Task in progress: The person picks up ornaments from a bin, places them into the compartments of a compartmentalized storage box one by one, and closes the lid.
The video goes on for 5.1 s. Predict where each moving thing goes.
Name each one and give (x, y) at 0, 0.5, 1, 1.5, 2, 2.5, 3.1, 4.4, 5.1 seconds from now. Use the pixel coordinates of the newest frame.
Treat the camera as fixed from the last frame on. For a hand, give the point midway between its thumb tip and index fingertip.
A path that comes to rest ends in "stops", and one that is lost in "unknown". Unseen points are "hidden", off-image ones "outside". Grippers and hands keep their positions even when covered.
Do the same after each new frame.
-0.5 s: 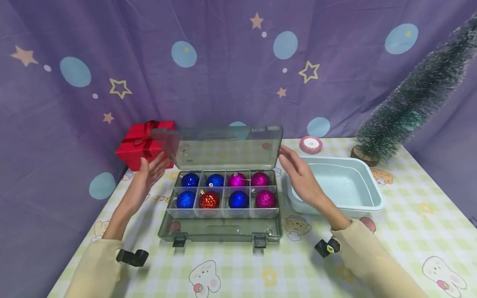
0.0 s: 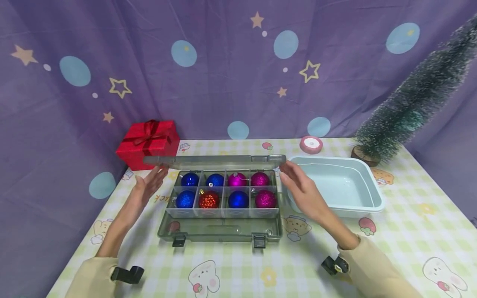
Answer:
translucent gray storage box lid: (219, 161) (218, 183) (220, 191) (223, 199) (223, 200) (223, 200) (224, 201) (224, 201) hidden
left hand: (147, 168) (148, 187) (150, 200) (157, 214) (160, 217) (160, 218) (164, 222) (166, 222) unknown
right hand: (277, 168) (273, 187) (268, 203) (267, 217) (267, 222) (267, 222) (264, 228) (261, 225) unknown

